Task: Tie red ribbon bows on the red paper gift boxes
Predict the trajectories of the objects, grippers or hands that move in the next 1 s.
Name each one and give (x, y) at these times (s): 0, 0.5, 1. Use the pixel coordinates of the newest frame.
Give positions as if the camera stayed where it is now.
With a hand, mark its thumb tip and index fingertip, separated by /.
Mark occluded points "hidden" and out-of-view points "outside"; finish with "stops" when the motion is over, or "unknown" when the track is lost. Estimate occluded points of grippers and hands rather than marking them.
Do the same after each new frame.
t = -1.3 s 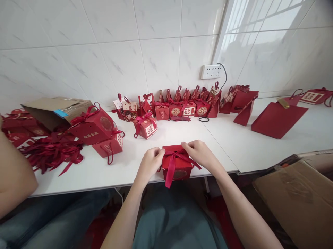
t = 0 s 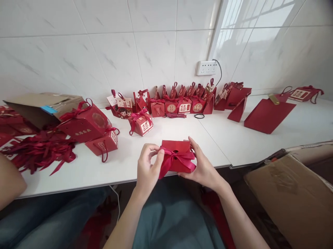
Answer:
red gift box with ribbon bow: (176, 157) (202, 162) (253, 171)
left hand: (162, 150)/(162, 152) (206, 188)/(215, 196) (256, 201)/(271, 210)
right hand: (179, 171)/(189, 136) (198, 181)/(231, 141) (240, 186)/(304, 154)

